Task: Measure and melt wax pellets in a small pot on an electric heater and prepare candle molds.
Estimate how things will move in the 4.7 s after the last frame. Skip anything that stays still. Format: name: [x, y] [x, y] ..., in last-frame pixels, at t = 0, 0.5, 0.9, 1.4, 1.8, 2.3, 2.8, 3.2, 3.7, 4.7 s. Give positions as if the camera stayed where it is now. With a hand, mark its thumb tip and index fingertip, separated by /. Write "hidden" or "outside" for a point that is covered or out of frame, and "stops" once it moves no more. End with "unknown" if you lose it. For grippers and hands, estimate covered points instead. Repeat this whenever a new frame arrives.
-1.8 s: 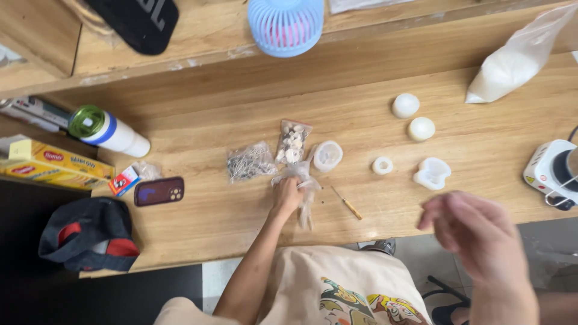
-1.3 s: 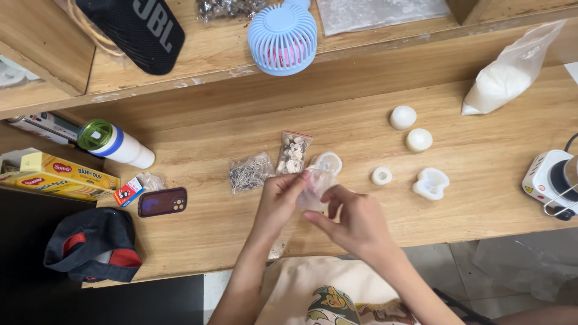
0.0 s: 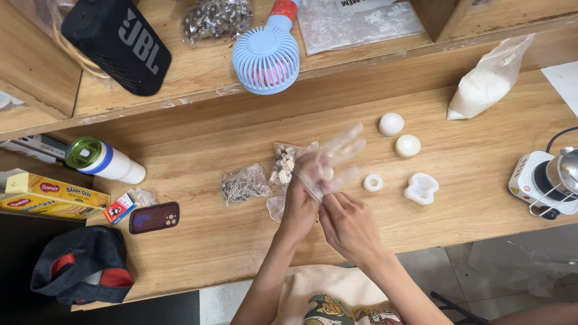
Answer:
left hand: [317, 172]/[317, 148] [346, 185]/[344, 150] [287, 167]/[320, 147] [293, 152]/[315, 134] [328, 151]/[326, 134] [341, 183]/[343, 168] [352, 169]/[351, 149] [285, 151]/[311, 137] [268, 165]/[300, 150] [295, 203]/[297, 210]
right hand: [323, 208]/[329, 208] [332, 219]/[338, 222] [349, 186]/[342, 200] [310, 190]/[320, 184] [324, 196]/[328, 197] [329, 183]/[331, 179] [298, 215]/[300, 215] [308, 207]/[314, 207] [291, 240]/[298, 237] [326, 230]/[329, 220]

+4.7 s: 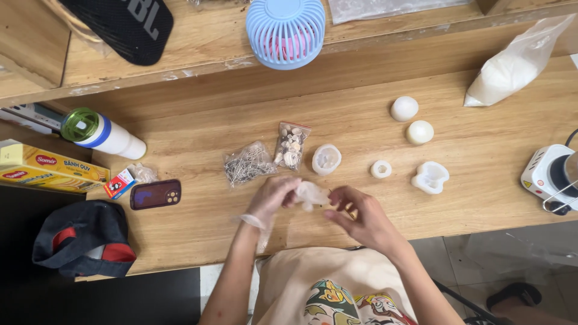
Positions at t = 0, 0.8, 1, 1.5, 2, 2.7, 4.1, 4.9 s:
left hand: [298, 184]/[300, 191] [353, 166]/[338, 149] [345, 151]/[337, 158] [350, 172]/[341, 181] [345, 181]/[339, 186] [354, 176]/[341, 183] [365, 169]/[363, 166] [371, 193]/[369, 190]
right hand: [330, 212]/[333, 202] [349, 162]/[347, 154] [358, 165]/[343, 161] [353, 178]/[351, 181] [354, 175]/[343, 161] [348, 171]/[341, 159] [373, 140]/[344, 147] [357, 152]/[353, 146]

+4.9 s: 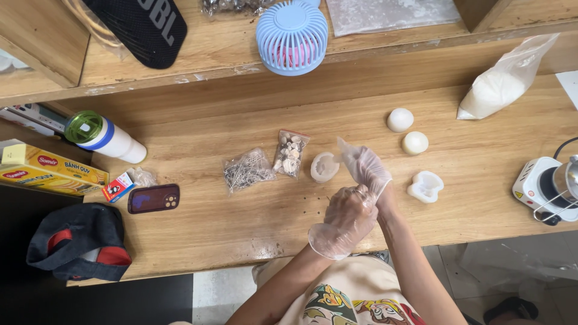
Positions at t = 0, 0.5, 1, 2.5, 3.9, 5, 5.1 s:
left hand: [372, 205]/[369, 202] [373, 208]/[370, 203] [323, 157]/[324, 156] [369, 177]/[359, 172] [399, 229]/[382, 209] [407, 210]/[411, 205] [384, 196]/[394, 179]
right hand: [358, 164]/[354, 159] [342, 179]/[346, 169] [378, 175]/[349, 165] [397, 165]/[375, 155] [395, 165]/[373, 157] [401, 142]/[373, 139] [417, 141]/[379, 133]

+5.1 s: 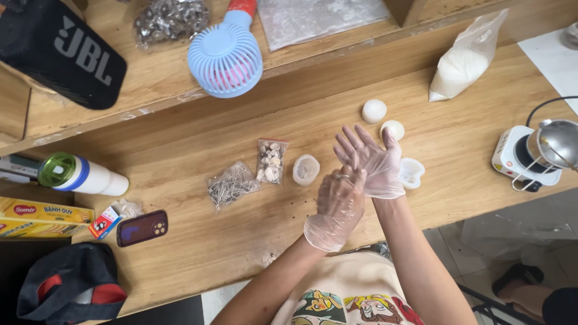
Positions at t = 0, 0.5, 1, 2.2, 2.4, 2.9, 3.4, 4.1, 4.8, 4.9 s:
clear plastic bag of white wax pellets: [466, 60] [466, 60] [466, 60] [466, 60] [466, 60] [470, 68] [481, 104] [435, 138] [450, 161] [457, 161]
left hand: [366, 190]/[373, 172] [422, 215]/[411, 193] [501, 290]/[495, 285] [490, 173]/[485, 174] [486, 128]/[480, 127] [461, 64]/[449, 63] [465, 141]/[457, 140] [452, 140]/[439, 133] [449, 130]/[447, 126] [461, 126]/[461, 122]
right hand: [391, 130]/[355, 126] [450, 148]/[416, 128] outside/[561, 178] [503, 206]/[490, 198] [527, 222]/[505, 218] [577, 254]/[554, 248] [519, 105]/[501, 89] [408, 149]/[410, 138] [426, 152]/[421, 156] [428, 146]/[418, 149]

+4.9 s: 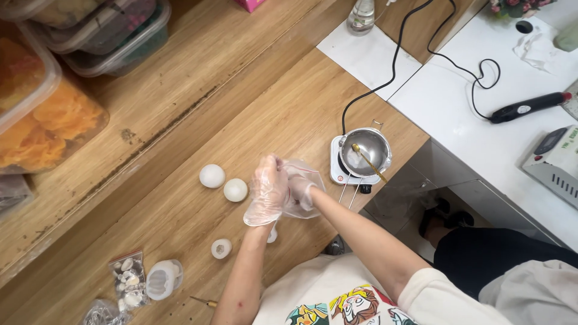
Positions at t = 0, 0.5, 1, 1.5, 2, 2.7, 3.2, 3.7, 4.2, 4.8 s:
clear plastic bag of white wax pellets: [301, 188] [304, 178] [305, 165] [303, 164] [303, 163] [302, 164] [302, 163] [303, 162] [302, 158] [302, 166]
left hand: [276, 168]/[277, 164] [297, 148]/[296, 146] [277, 144]/[278, 144] [282, 156]/[270, 157] [286, 162]/[272, 159] [284, 171]/[271, 170] [280, 174]/[271, 176] [279, 176]/[271, 178] [295, 179]/[288, 187] [292, 179]/[286, 185]
right hand: [278, 177]/[275, 180] [291, 152]/[297, 158] [342, 126]/[354, 132] [358, 143]/[352, 139] [360, 147]/[351, 141] [353, 140]/[363, 152] [354, 148]/[356, 150] [351, 146]/[350, 148] [292, 177]/[293, 164] [286, 155]/[288, 161]

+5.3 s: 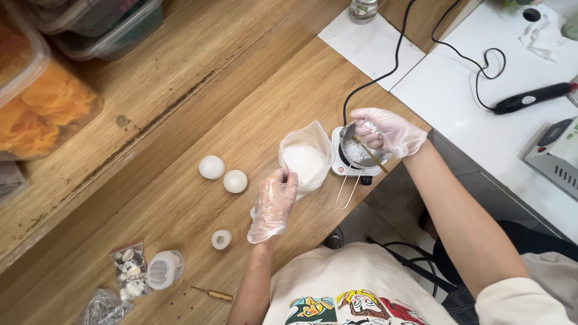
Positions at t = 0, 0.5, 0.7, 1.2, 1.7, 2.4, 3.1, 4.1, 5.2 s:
left hand: [294, 173]/[292, 183] [292, 176]/[287, 186] [291, 178]/[285, 188] [288, 181]/[284, 193] [287, 183]/[283, 194] [289, 181]/[284, 194] [302, 188]/[297, 191] [295, 179]/[293, 188] [293, 179]/[291, 189]
right hand: [351, 115]/[365, 124] [361, 134]/[360, 139] [365, 136]/[354, 133] [366, 140]/[358, 136] [365, 144]/[359, 137] [335, 118]/[344, 132] [298, 167]/[300, 162] [360, 104]/[370, 113] [363, 135]/[360, 137]

